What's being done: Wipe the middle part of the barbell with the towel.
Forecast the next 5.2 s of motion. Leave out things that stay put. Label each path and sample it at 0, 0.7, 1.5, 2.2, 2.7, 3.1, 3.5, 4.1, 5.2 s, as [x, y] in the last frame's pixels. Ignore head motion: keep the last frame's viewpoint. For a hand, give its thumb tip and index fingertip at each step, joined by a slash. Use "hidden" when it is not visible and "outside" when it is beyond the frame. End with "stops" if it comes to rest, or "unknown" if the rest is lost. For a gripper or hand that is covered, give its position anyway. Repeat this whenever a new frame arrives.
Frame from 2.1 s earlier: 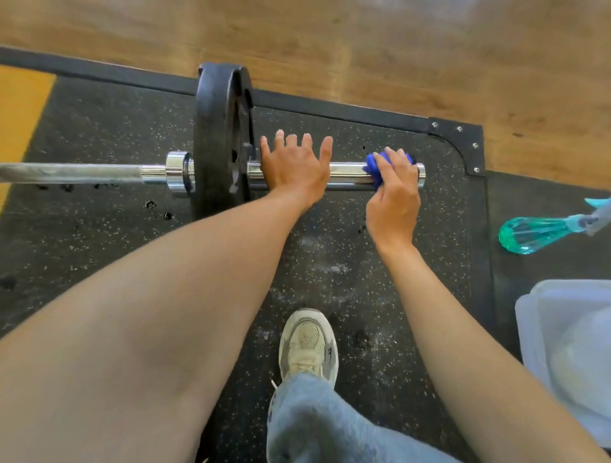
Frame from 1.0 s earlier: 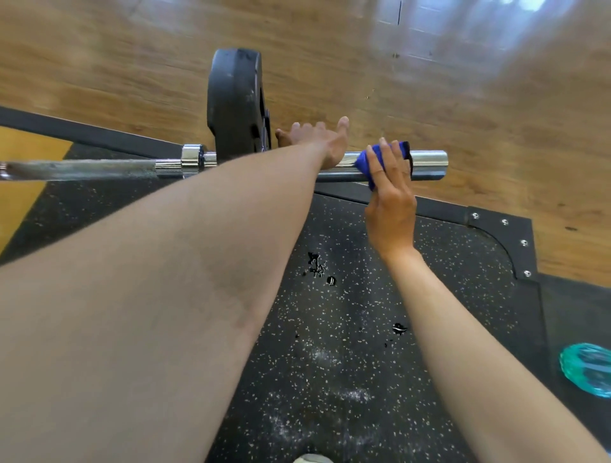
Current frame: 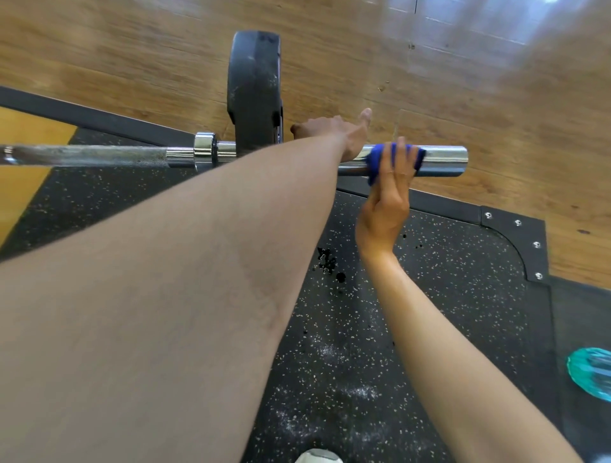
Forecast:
blue towel: [394, 160] [420, 192] [443, 271] [405, 302] [328, 231] [17, 281] [151, 278] hidden [188, 262]
steel barbell with black weight plate: [167, 158] [163, 190] [144, 269] [108, 341] outside outside outside outside outside
left hand: [373, 116]/[334, 132] [376, 153]/[335, 156] [388, 242]/[351, 193] [371, 278]/[347, 219] [224, 238]/[181, 127] outside [55, 299]/[76, 215] [160, 347]/[172, 266] [214, 295]/[224, 261]
right hand: [378, 177]/[388, 148] [421, 213]/[423, 178] [454, 290]/[446, 258] [400, 326]/[401, 285] [353, 287]/[330, 189] [95, 324]/outside [181, 309]/[184, 238] [143, 358]/[132, 267] [172, 240]/[223, 167]

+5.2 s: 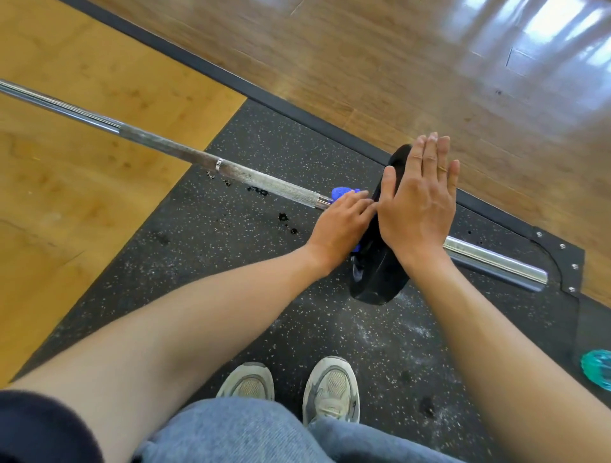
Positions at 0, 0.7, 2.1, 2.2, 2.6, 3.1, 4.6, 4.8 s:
blue towel: [345, 198] [346, 198] [347, 202] [347, 199] [348, 194] [348, 193] [377, 154] [364, 149]
steel barbell with black weight plate: [310, 198] [329, 210] [299, 199] [298, 197] [299, 194] [303, 187] [324, 142] [326, 140]
left hand: [355, 222]/[369, 202] [371, 223]/[362, 199] [343, 236]/[361, 216] [340, 233]/[365, 212] [351, 224]/[365, 207] [364, 220]/[362, 204] [381, 165]/[367, 163] [368, 174]/[369, 158]
right hand: [398, 166]/[433, 136] [399, 171]/[428, 141] [399, 183]/[432, 146] [393, 180]/[428, 146] [398, 185]/[426, 151] [403, 181]/[440, 148] [409, 58]/[420, 95] [406, 54]/[421, 86]

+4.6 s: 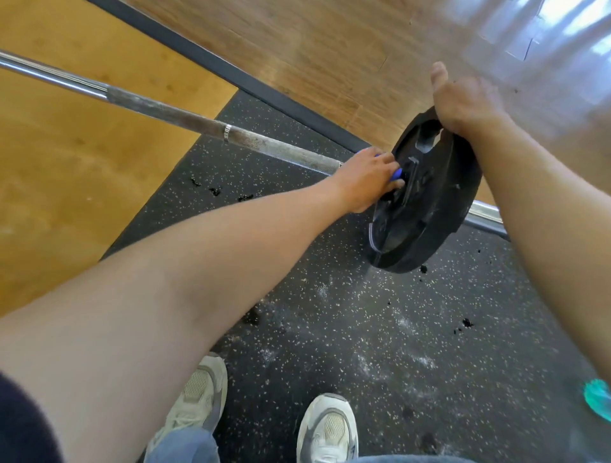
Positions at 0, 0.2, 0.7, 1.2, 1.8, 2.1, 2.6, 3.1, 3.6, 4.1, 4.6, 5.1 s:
blue towel: [390, 172] [375, 165] [377, 177] [356, 222] [332, 287] [330, 294] [344, 255] [358, 213] [371, 174] [386, 157] [379, 164] [369, 166]
steel barbell with black weight plate: [332, 166] [334, 164] [327, 178] [315, 239] [290, 314] [285, 332] [303, 287] [323, 229] [339, 180] [343, 158] [341, 164] [335, 175]
left hand: [394, 186]/[378, 180] [379, 195]/[380, 174] [392, 196]/[378, 189] [367, 255]/[365, 239] [331, 333]/[351, 302] [330, 337]/[349, 307] [349, 284]/[357, 264] [364, 242]/[385, 220] [377, 202]/[391, 182] [385, 169]/[387, 166] [372, 186]/[390, 171] [373, 193]/[386, 175]
right hand: [441, 64]/[446, 107] [437, 58]/[448, 95] [437, 86]/[460, 105] [424, 236]/[456, 197] [405, 289]/[443, 245] [403, 319]/[435, 271] [412, 265]/[456, 222] [407, 221]/[439, 180] [428, 170]/[467, 126] [435, 105]/[479, 73] [434, 124]/[479, 93] [425, 154]/[468, 124]

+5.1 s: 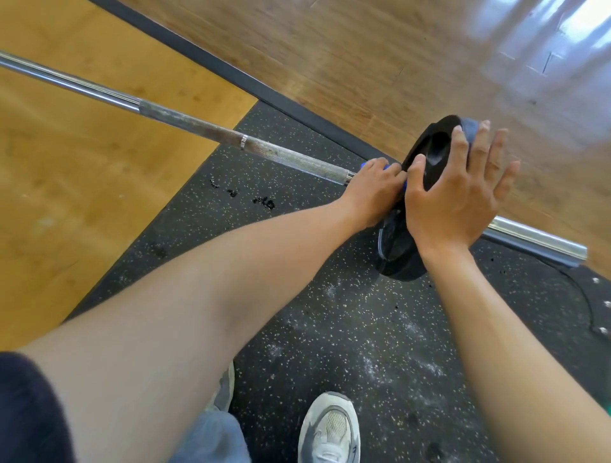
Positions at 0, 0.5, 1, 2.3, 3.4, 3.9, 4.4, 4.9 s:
blue towel: [378, 170] [366, 182] [347, 178] [345, 186] [331, 188] [327, 190] [332, 220] [317, 256]
steel barbell with black weight plate: [342, 176] [325, 179] [314, 171] [304, 171] [302, 175] [299, 179] [284, 202] [273, 231]
left hand: [381, 196]/[394, 180] [340, 191]/[366, 169] [333, 192]/[350, 176] [327, 177]/[344, 173] [319, 176]/[337, 175] [306, 177]/[328, 175] [313, 216]/[322, 210] [300, 241]/[308, 249]
right hand: [428, 156]/[470, 127] [423, 181]/[460, 144] [375, 174]/[396, 157] [398, 140]/[382, 162] [376, 165]/[371, 179] [376, 166]/[383, 158] [365, 199]/[375, 191] [355, 226]/[366, 210]

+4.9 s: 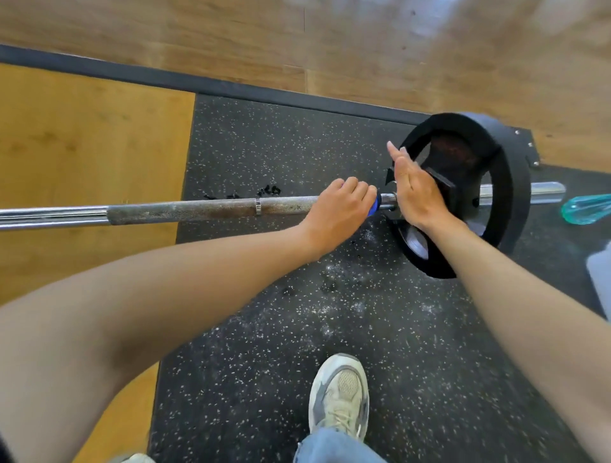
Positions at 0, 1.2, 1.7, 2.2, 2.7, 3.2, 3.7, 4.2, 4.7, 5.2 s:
blue towel: [370, 203] [396, 252] [388, 283] [392, 307] [389, 322] [386, 326] [393, 357] [372, 375] [355, 383] [364, 347]
steel barbell with black weight plate: [315, 204] [337, 253] [343, 288] [351, 313] [351, 331] [346, 334] [338, 354] [327, 374] [324, 380] [326, 336]
left hand: [351, 198]/[354, 204] [378, 262]/[384, 263] [391, 295]/[394, 297] [400, 330]/[414, 303] [400, 348]/[409, 324] [390, 352]/[406, 329] [372, 363]/[394, 340] [356, 383]/[382, 360] [336, 386]/[360, 361] [338, 346]/[368, 318]
right hand: [399, 159]/[390, 144] [425, 226]/[412, 203] [421, 245]/[406, 225] [429, 280]/[416, 253] [432, 301]/[417, 274] [434, 308]/[418, 278] [437, 333]/[422, 301] [441, 355]/[427, 320] [444, 361]/[428, 326] [427, 299]/[412, 274]

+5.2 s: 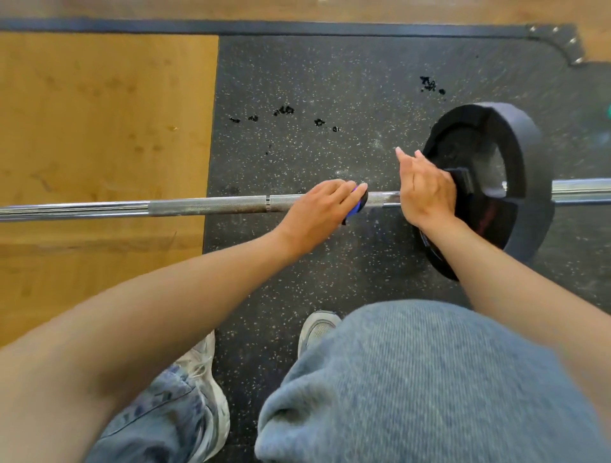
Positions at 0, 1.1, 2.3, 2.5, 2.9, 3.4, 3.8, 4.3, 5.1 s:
blue towel: [353, 204] [349, 145] [367, 129] [334, 125] [328, 97] [330, 69] [334, 48] [330, 49] [354, 127]
steel barbell with black weight plate: [323, 201] [320, 162] [330, 145] [322, 134] [317, 108] [310, 85] [307, 67] [305, 67] [325, 137]
left hand: [330, 203]/[356, 180] [353, 161]/[348, 155] [363, 139]/[371, 127] [312, 132]/[331, 113] [309, 107]/[325, 90] [310, 81]/[322, 64] [314, 61]/[325, 46] [308, 59]/[318, 48] [330, 138]/[344, 121]
right hand: [410, 161]/[401, 150] [388, 106]/[393, 118] [395, 82]/[394, 71] [388, 61]/[388, 55] [380, 19]/[381, 25] [371, 6]/[369, 4] outside outside [391, 96]/[394, 76]

